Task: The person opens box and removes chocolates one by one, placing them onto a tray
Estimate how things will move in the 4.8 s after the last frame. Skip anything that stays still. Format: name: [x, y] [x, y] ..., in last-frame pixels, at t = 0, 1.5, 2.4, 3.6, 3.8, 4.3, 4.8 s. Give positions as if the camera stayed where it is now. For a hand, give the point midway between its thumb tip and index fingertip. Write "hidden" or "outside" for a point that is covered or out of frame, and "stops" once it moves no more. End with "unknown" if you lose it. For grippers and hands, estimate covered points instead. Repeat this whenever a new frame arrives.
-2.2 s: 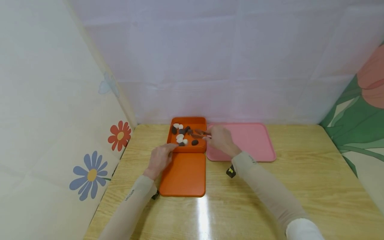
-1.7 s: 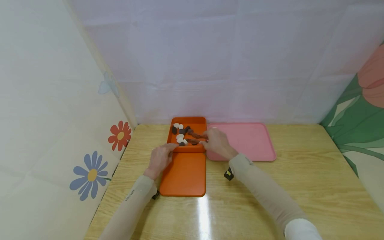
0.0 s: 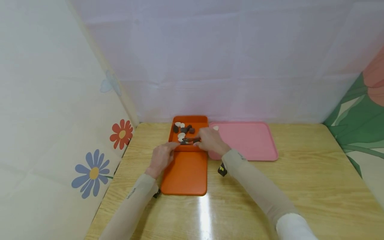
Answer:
small metal tongs: [191, 140] [189, 140] [189, 141] [185, 141] [186, 141] [190, 136] [197, 131]
dark oval chocolate: [183, 143] [183, 143] [182, 143] [179, 143] [180, 141] [182, 136] [188, 130]
right hand: [187, 143] [188, 143] [187, 144] [181, 144] [184, 143] [187, 138] [194, 134]

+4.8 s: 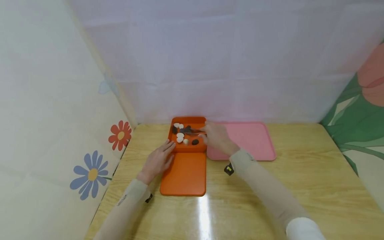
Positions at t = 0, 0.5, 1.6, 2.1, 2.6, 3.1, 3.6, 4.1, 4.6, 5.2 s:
small metal tongs: [195, 131] [206, 129] [224, 127] [228, 128] [231, 128] [231, 129] [231, 128] [229, 128] [220, 127] [211, 130]
dark oval chocolate: [187, 131] [197, 126] [215, 124] [220, 126] stops
right hand: [192, 134] [201, 131] [219, 131] [224, 132] [226, 133] [226, 133] [226, 133] [224, 131] [216, 130] [204, 133]

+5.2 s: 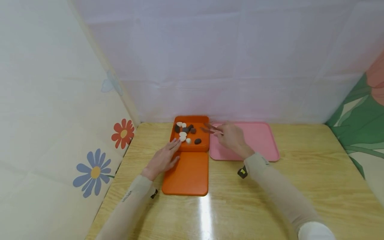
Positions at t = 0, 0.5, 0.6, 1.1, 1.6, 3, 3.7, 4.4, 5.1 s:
small metal tongs: [214, 129] [206, 132] [205, 133] [203, 135] [200, 137] [196, 139] [195, 140] [197, 137] [203, 133]
white chocolate: [188, 141] [188, 141] [188, 141] [188, 141] [188, 141] [188, 139] [187, 139] [190, 137] [193, 131]
right hand: [207, 132] [200, 135] [200, 136] [199, 138] [197, 140] [193, 142] [192, 141] [194, 139] [198, 134]

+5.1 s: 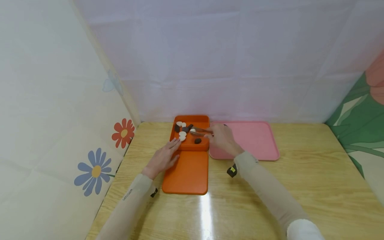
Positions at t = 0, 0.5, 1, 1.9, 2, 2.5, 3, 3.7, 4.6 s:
small metal tongs: [203, 132] [207, 127] [217, 127] [231, 125] [233, 125] [240, 125] [242, 127] stops
white chocolate: [193, 131] [198, 125] [207, 124] [221, 121] [223, 121] [230, 121] [232, 123] [233, 125] [232, 127]
right hand: [198, 133] [203, 129] [212, 129] [226, 126] [228, 125] [235, 128] [238, 130] stops

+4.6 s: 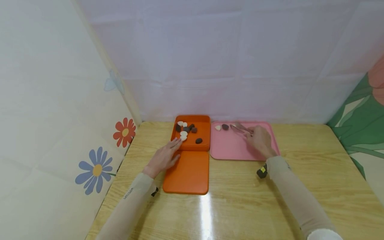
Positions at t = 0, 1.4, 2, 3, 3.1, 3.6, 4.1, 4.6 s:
small metal tongs: [242, 129] [221, 123] [211, 128] [205, 137] [205, 137] [203, 138] stops
right hand: [239, 132] [216, 126] [205, 129] [203, 138] stops

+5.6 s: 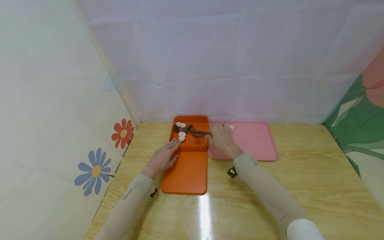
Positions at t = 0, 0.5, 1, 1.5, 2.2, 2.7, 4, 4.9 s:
small metal tongs: [202, 133] [208, 130] [213, 128] [219, 130] [224, 132] [224, 134] [222, 131] [215, 127]
dark oval chocolate: [194, 133] [202, 129] [207, 126] [212, 127] [217, 130] [218, 132] [215, 136] [215, 136]
right hand: [200, 135] [205, 134] [210, 132] [215, 133] [222, 135] [223, 138] [219, 134] [211, 130]

